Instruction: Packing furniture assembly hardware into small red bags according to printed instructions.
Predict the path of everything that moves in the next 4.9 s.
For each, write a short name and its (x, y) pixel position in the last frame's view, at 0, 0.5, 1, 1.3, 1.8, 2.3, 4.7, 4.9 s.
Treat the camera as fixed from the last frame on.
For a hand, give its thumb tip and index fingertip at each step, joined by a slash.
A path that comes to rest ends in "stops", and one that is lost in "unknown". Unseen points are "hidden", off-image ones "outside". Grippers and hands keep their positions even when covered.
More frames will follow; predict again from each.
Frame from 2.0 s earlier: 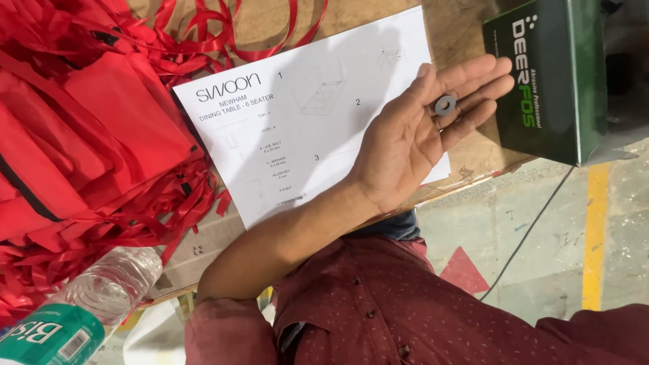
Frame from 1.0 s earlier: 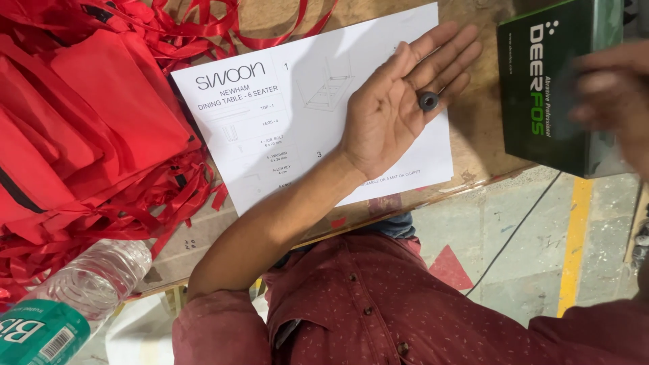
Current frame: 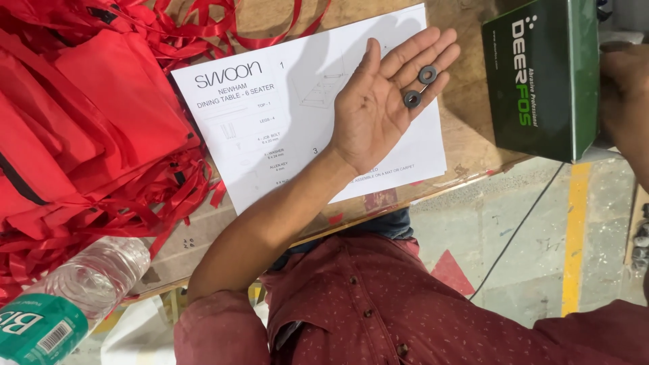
bunch of dark metal washers: (420, 87) (435, 86) (432, 88) (433, 88) (429, 78) (419, 79) hidden hidden
left hand: (371, 45)/(436, 37) (386, 36)/(456, 29) (380, 43)/(452, 41) (378, 44)/(449, 41) (376, 43)/(443, 40) (368, 40)/(436, 40) (441, 70)/(439, 43) (437, 40)/outside
right hand: (587, 84)/(576, 71) outside/(639, 51) (476, 44)/(461, 36) (474, 55)/(458, 43) (447, 83)/(447, 56) (466, 99)/(436, 68) unknown

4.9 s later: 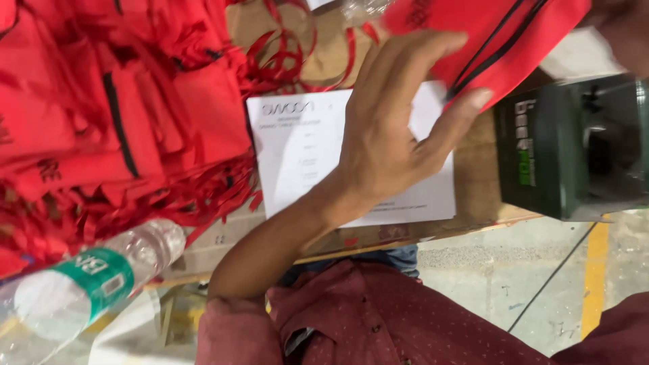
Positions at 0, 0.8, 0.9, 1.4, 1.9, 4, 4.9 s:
red HARDWARE zip bag: (489, 39) (391, 85) (397, 79) (397, 69) (402, 85) (380, 110) (377, 112)
left hand: (471, 92)/(451, 47) (418, 109)/(423, 93) (414, 103)/(419, 87) (396, 84)/(397, 71) (385, 80)/(385, 65) (411, 151)/(418, 130) (413, 156)/(421, 138)
right hand: (559, 16)/(564, 25) (445, 105)/(424, 96) (446, 109)/(424, 85) (439, 117)/(412, 63) (480, 111)/(471, 76) (636, 138)/(613, 117) (620, 160)/(615, 137)

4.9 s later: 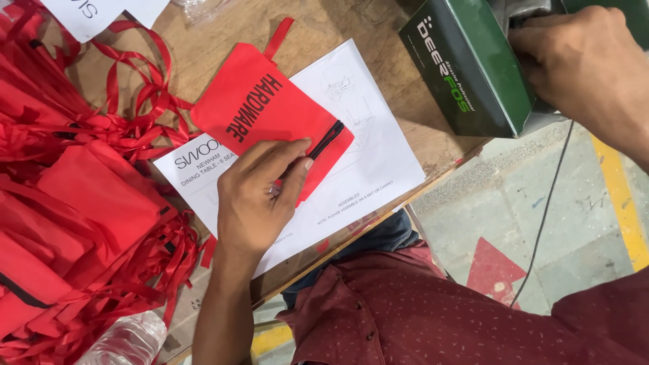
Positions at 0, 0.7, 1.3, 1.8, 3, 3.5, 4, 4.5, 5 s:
bunch of dark metal washers: hidden (441, 94) (373, 129) (378, 122) (344, 147) (341, 151) (365, 151) (356, 150) (347, 148)
left hand: (306, 161)/(303, 141) (341, 117)/(390, 93) (348, 136)/(363, 99) (337, 132)/(357, 100) (294, 143)/(338, 99) (306, 141)/(339, 99) (317, 138)/(362, 99) (296, 147)/(355, 106) (294, 148)/(352, 104)
right hand: (524, 63)/(509, 41) (460, 80)/(445, 76) (377, 114)/(357, 107) (385, 108)/(363, 97) (355, 118)/(336, 114) unknown

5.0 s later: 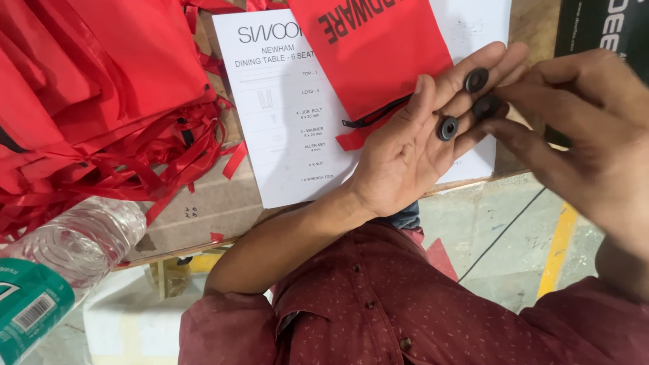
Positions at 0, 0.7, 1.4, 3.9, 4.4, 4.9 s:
bunch of dark metal washers: (471, 104) (456, 100) (448, 98) hidden hidden hidden
left hand: (418, 76)/(492, 53) (400, 73)/(481, 48) (389, 73)/(476, 50) (400, 61)/(411, 25) (418, 80)/(431, 57) (379, 50)/(353, 6)
right hand: (501, 127)/(507, 91) (455, 155)/(448, 111) (459, 156)/(459, 124) unknown

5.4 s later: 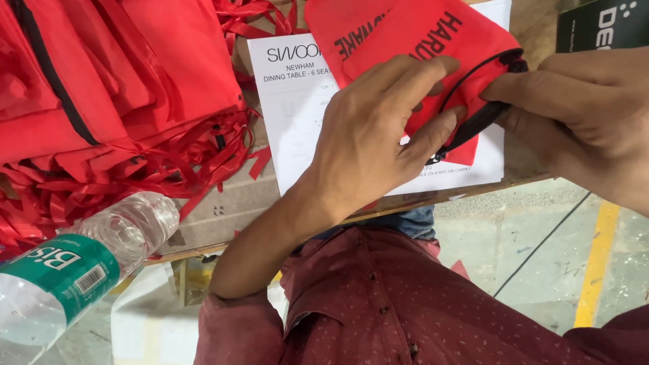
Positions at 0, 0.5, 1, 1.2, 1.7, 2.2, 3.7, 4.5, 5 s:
red HARDWARE zip bag: (451, 71) (437, 62) (450, 64) (448, 63) (428, 45) (431, 49) (550, 13) (541, 4) (541, 4)
bunch of dark metal washers: hidden hidden hidden hidden (503, 149) (485, 138) hidden hidden hidden
left hand: (453, 114)/(452, 67) (404, 73)/(432, 39) (399, 67)/(460, 12) (403, 69)/(464, 17) (474, 105)/(490, 72) (482, 104)/(489, 79) (483, 81)/(490, 59) (481, 94)/(490, 74) (485, 115)/(493, 99)
right hand: (500, 115)/(491, 90) (510, 135)/(494, 115) (497, 143)/(492, 121) (499, 163)/(487, 143) (591, 111)/(505, 117) (560, 109)/(493, 97) (600, 68)/(605, 20) outside outside

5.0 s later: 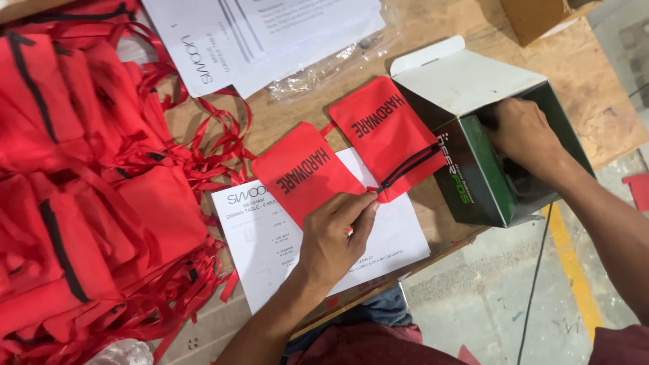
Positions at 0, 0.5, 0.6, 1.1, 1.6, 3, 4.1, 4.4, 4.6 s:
bunch of small black bolts: hidden hidden hidden hidden hidden hidden (524, 96) (401, 158) (317, 200)
left hand: (376, 204)/(375, 194) (380, 208)/(378, 198) (379, 208)/(379, 198) (379, 208)/(378, 199) (379, 209)/(378, 201) (379, 211)/(379, 204) (365, 195)/(374, 180) (299, 174)/(349, 160) (299, 176)/(345, 162)
right hand: (487, 123)/(496, 122) (486, 129)/(495, 114) (492, 127)/(500, 114) (492, 116)/(501, 110) (486, 118)/(503, 122) (488, 118)/(502, 120) (514, 105)/(506, 92) unknown

